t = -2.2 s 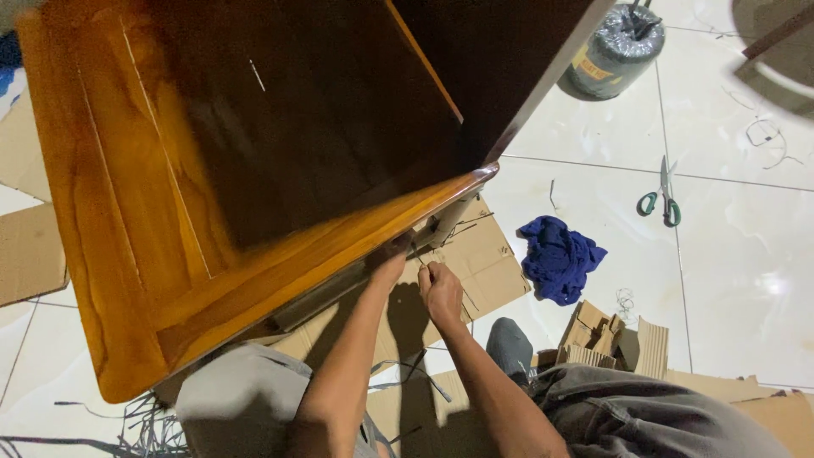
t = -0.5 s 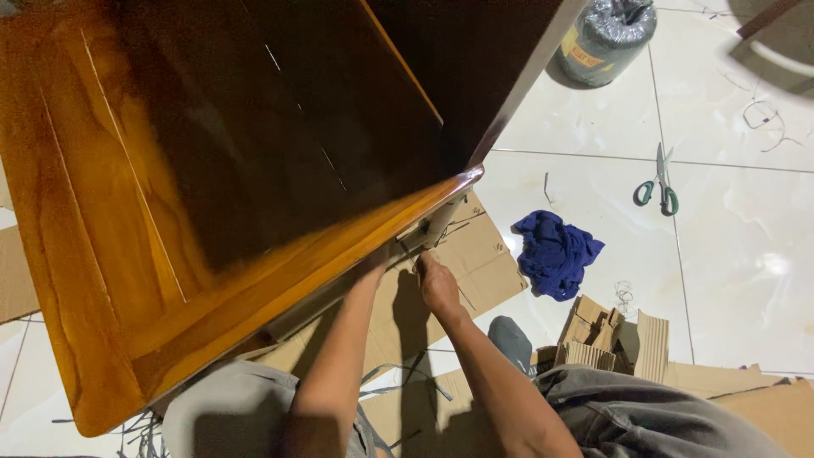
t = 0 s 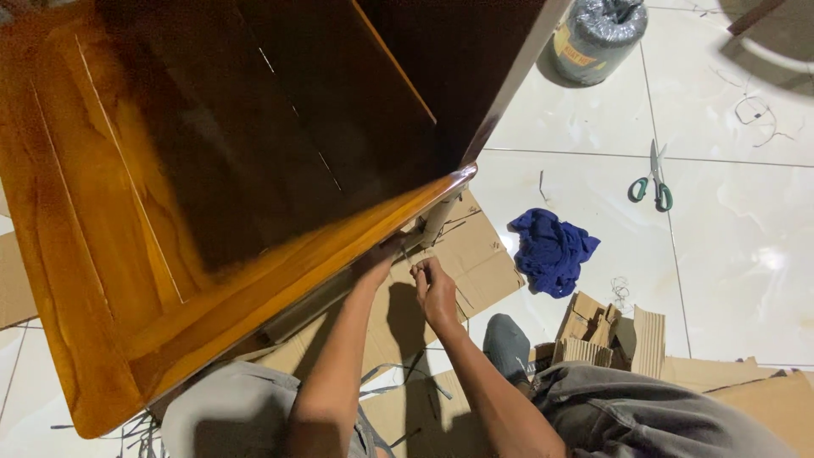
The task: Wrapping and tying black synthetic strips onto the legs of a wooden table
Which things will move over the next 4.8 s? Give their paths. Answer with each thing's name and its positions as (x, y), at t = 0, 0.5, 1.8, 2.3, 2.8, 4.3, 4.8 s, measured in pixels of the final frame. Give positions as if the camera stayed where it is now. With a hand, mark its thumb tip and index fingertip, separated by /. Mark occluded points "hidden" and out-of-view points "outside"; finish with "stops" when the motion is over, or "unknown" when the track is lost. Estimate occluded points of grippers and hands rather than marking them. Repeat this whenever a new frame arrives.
left hand: (367, 264)/(378, 240) (410, 258)/(408, 249) (390, 261)/(384, 252) (374, 269)/(378, 251) (381, 270)/(384, 252) (393, 265)/(386, 254) (392, 261)/(383, 257)
right hand: (419, 272)/(417, 270) (408, 263)/(408, 261) (408, 260)/(407, 264) (410, 259)/(409, 258) (406, 257)/(406, 256) (411, 264)/(410, 265) (404, 259)/(403, 265)

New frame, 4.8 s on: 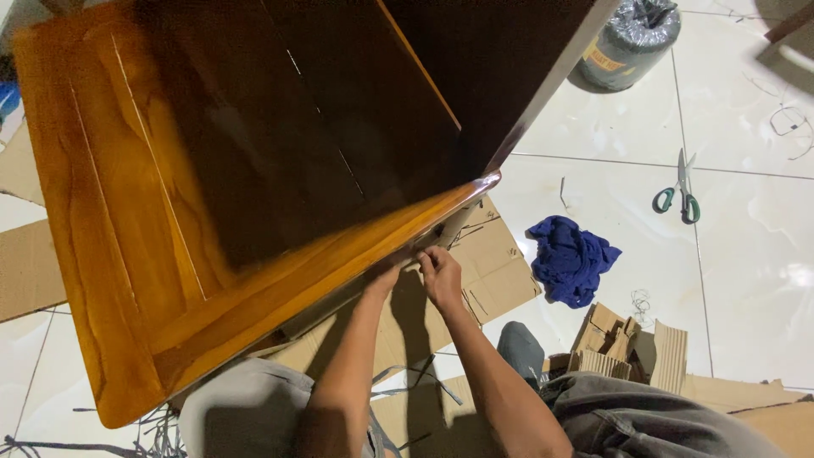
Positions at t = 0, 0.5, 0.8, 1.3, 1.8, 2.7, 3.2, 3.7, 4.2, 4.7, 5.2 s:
left hand: (406, 256)/(397, 252) (382, 261)/(388, 249) (390, 289)/(391, 266) (399, 287)/(401, 266) (403, 273)/(407, 257) (391, 288)/(399, 265) (401, 281)/(401, 266) (393, 276)/(398, 260) (399, 272)/(399, 256) (397, 272)/(393, 256) (405, 265)/(406, 254)

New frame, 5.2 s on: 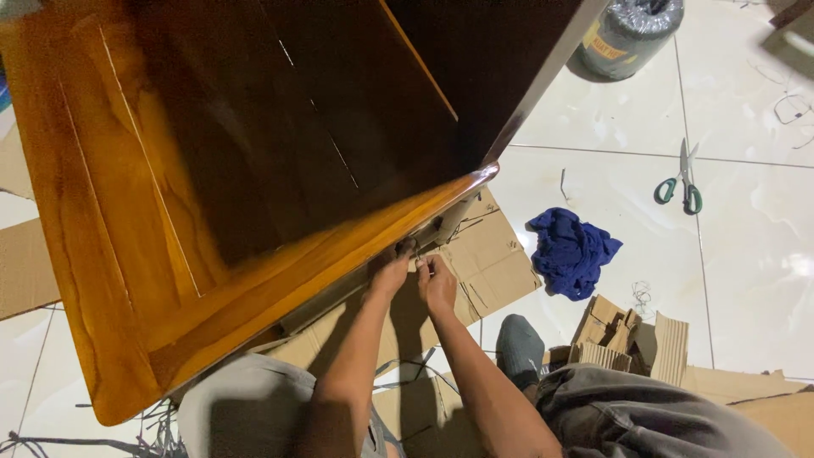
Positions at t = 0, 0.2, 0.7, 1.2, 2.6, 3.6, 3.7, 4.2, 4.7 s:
black synthetic strip: hidden hidden hidden hidden (235, 447) (295, 453) (308, 444) (295, 406) (349, 357)
left hand: (405, 258)/(407, 246) (410, 250)/(398, 240) (417, 254)/(401, 229) (417, 322)/(419, 301) (263, 451)/(252, 445) (323, 437)/(327, 439) (343, 435)/(347, 438) (314, 400)/(313, 390) (356, 360)/(358, 358)
right hand: (421, 262)/(422, 266) (430, 287)/(434, 293) (442, 322)/(445, 328) (441, 339)/(441, 342) (319, 417)/(329, 407) (302, 397)/(311, 401) (309, 399)/(313, 399) (330, 404)/(332, 408) (368, 367)/(360, 354)

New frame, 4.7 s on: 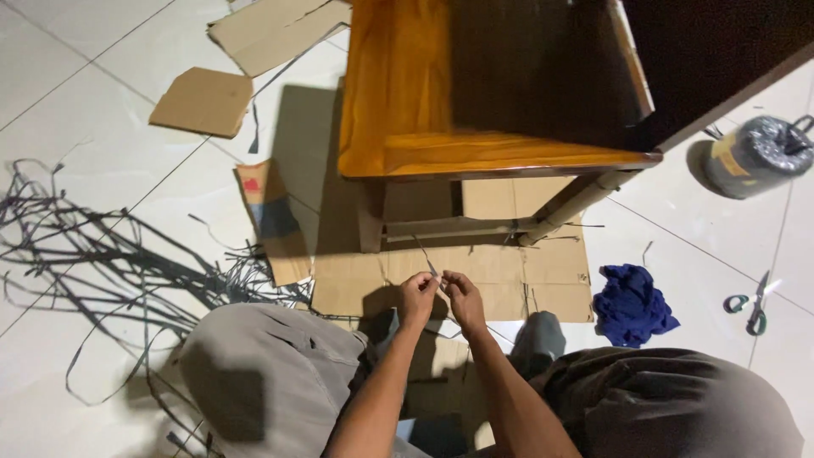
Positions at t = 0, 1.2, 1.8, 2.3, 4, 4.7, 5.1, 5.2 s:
black synthetic strip: (434, 274) (479, 242) (471, 222) (468, 228) (471, 216) stops
left hand: (437, 279)/(438, 280) (474, 221)/(472, 225) (431, 216)/(445, 214) (433, 221)/(442, 217) (452, 200)/(449, 197) (440, 216)/(447, 200) (447, 224)/(450, 212) (448, 227)/(451, 215)
right hand: (449, 286)/(443, 276) (483, 259)/(483, 268) (482, 222)/(479, 221) (474, 220)/(476, 219) (478, 213)/(476, 220) (489, 186)/(488, 198) (485, 200)/(485, 207) (487, 200)/(485, 205)

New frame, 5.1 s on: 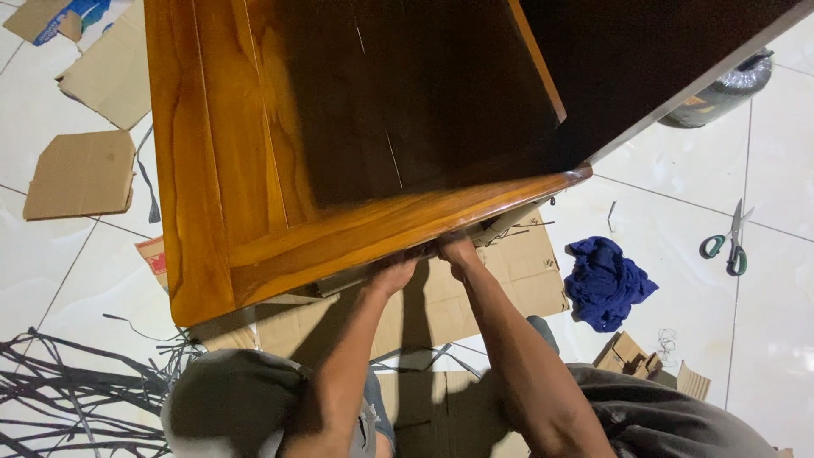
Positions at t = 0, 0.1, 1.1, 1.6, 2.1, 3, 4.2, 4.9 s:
left hand: (403, 266)/(403, 251) (404, 269)/(405, 255) (412, 273)/(406, 264) (417, 258)/(416, 255) (422, 245)/(426, 234) (407, 263)/(424, 252) (390, 269)/(401, 242) (421, 254)/(416, 231)
right hand: (433, 242)/(435, 248) (435, 241)/(435, 245) (428, 270)/(431, 260) (427, 264)/(419, 272) (431, 264)/(428, 271) (433, 265)/(436, 268) (443, 252)/(452, 252) (443, 253)/(435, 256)

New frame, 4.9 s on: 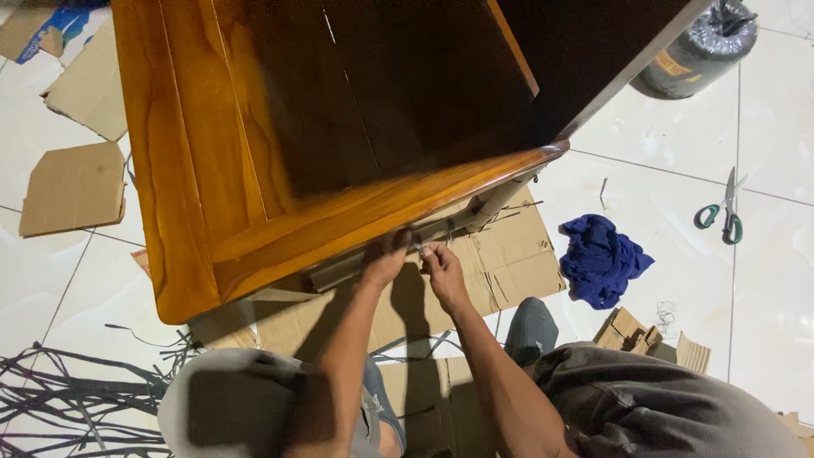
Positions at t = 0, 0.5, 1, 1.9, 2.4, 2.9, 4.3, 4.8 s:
left hand: (410, 251)/(404, 228) (408, 245)/(410, 231) (398, 250)/(397, 244) (382, 245)/(379, 230) (388, 251)/(391, 233) (390, 271)/(400, 251) (393, 267)/(404, 247) (405, 253)/(405, 249)

